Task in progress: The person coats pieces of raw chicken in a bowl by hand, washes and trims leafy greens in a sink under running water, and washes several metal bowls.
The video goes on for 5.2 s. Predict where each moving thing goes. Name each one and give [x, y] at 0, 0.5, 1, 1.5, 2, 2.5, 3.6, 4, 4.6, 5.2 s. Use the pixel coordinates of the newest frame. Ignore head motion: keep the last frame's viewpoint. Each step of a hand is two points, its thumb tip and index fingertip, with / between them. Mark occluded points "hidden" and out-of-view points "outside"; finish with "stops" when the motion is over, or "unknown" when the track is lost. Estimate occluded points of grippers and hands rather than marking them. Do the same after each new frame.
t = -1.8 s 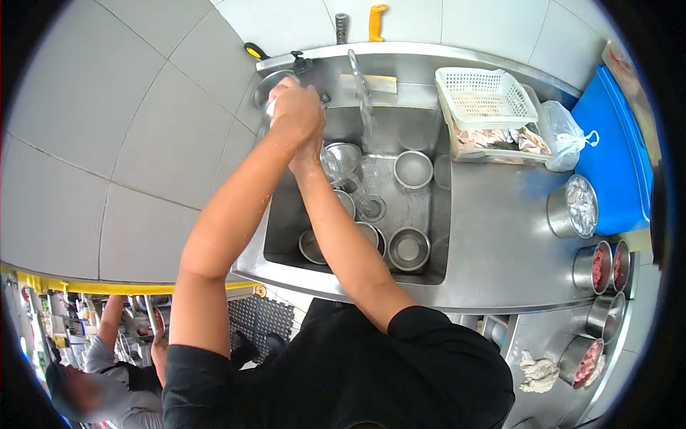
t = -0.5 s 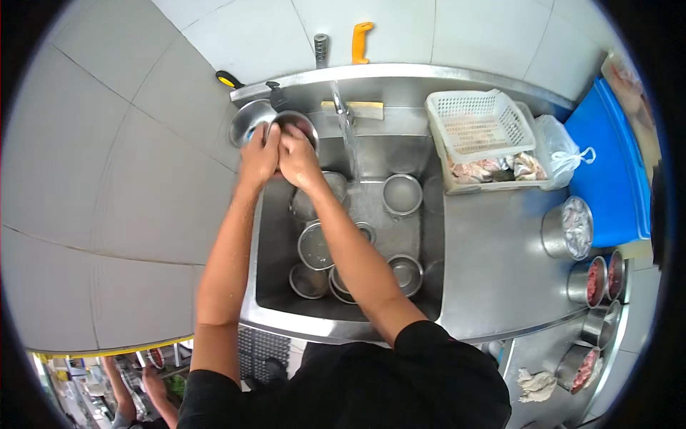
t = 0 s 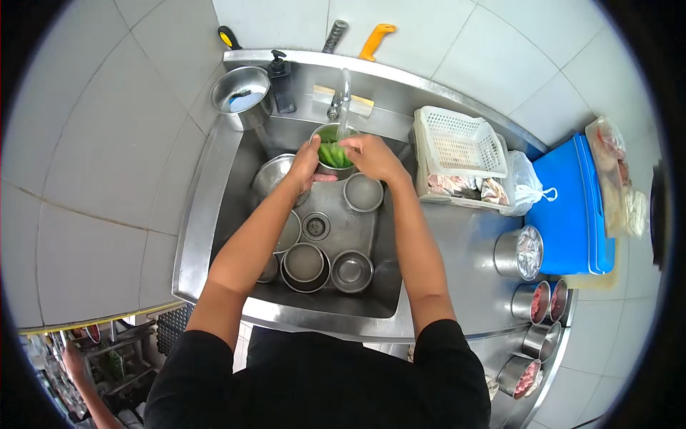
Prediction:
steel pot of leafy greens: [336, 150] [338, 139] [249, 215] [217, 278] [273, 284] [332, 287] [446, 292] stops
wide shallow steel bowl: [352, 271] [352, 271] [352, 271] [347, 275] [344, 206] [343, 201] [312, 178] [298, 177] [336, 213] [297, 219]
small steel bowl: [363, 193] [363, 193] [363, 193] [363, 193] [363, 193] [363, 193] [363, 193] [363, 193] [363, 193] [355, 205]
chrome tap handle: [333, 110] [340, 97] [334, 111] stops
left hand: [317, 136]/[328, 141] [312, 125]/[322, 130] [232, 215]/[241, 213] [196, 273]/[207, 266] unknown
right hand: [349, 151]/[343, 145] [369, 102]/[358, 92] [350, 147]/[350, 134] [350, 254]/[351, 251] [361, 205]/[363, 205] [370, 187]/[375, 194] [333, 171]/[337, 170] [349, 117]/[349, 121] [350, 174]/[352, 171] [352, 209]/[353, 208]

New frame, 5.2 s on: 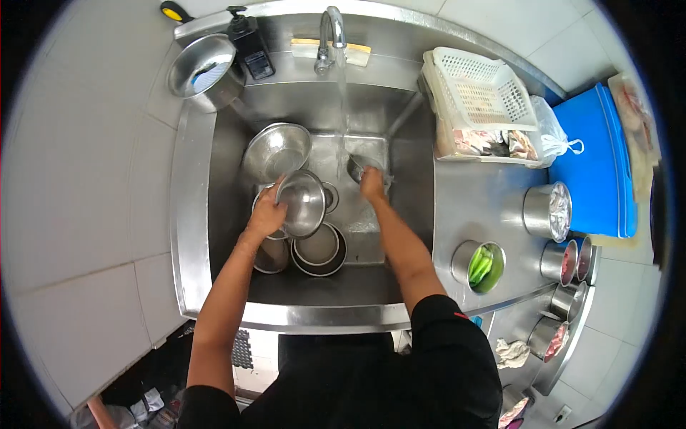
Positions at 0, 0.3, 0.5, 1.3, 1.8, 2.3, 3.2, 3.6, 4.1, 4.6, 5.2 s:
wide shallow steel bowl: [299, 204] [295, 216] [295, 205] [369, 134] [268, 159] [204, 171] [275, 154] [347, 138] [349, 127] [362, 124] [333, 134]
small steel bowl: [362, 168] [347, 151] [335, 135] hidden hidden hidden hidden hidden hidden hidden hidden
small steel bowl: [270, 254] [270, 254] [270, 254] [270, 254] [265, 256] [274, 240] [331, 135] hidden hidden hidden hidden
left hand: [283, 204]/[282, 175] [277, 215]/[272, 185] [282, 202]/[273, 180] [363, 119]/[352, 115] [262, 164]/[281, 136] [183, 171]/[178, 141] [256, 144]/[246, 119] [322, 123]/[320, 119] [323, 111]/[324, 99] [344, 108]/[350, 97] [320, 115]/[344, 103]
right hand: [361, 173]/[361, 172] [343, 136]/[352, 137] [322, 111]/[332, 112] [341, 148]/[340, 136] [258, 267]/[262, 259] [269, 229]/[267, 228] [331, 111]/[327, 108] [325, 162]/[326, 159] [322, 158]/[322, 144] [352, 146]/[350, 144] [354, 120]/[370, 109]

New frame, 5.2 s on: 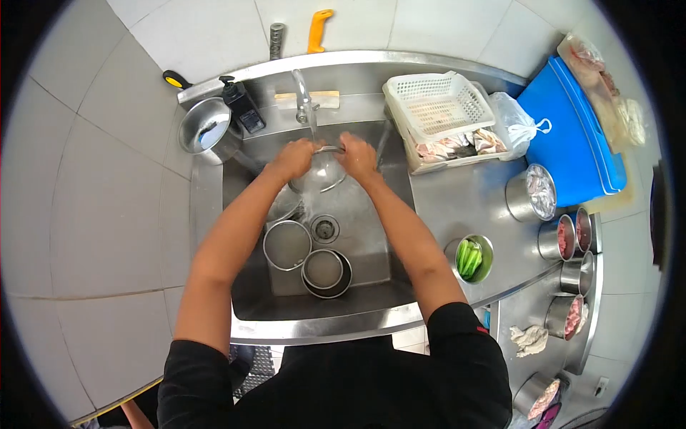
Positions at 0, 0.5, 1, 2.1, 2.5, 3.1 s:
steel pot of leafy greens: [469, 257] [469, 257] [469, 257] [469, 257] [469, 257] [446, 258]
wide shallow steel bowl: [318, 169] [342, 167] [340, 156] [337, 181] [339, 206] [309, 251]
left hand: [305, 155]/[323, 143] [319, 162]/[320, 148] [317, 137]/[320, 133] [315, 190]/[320, 179] [316, 210]/[317, 202] [281, 265]/[283, 256]
right hand: [334, 155]/[345, 144] [323, 180]/[318, 193] [321, 141]/[322, 132] [352, 170]/[349, 152] [480, 239]/[478, 223] [463, 257]/[461, 252]

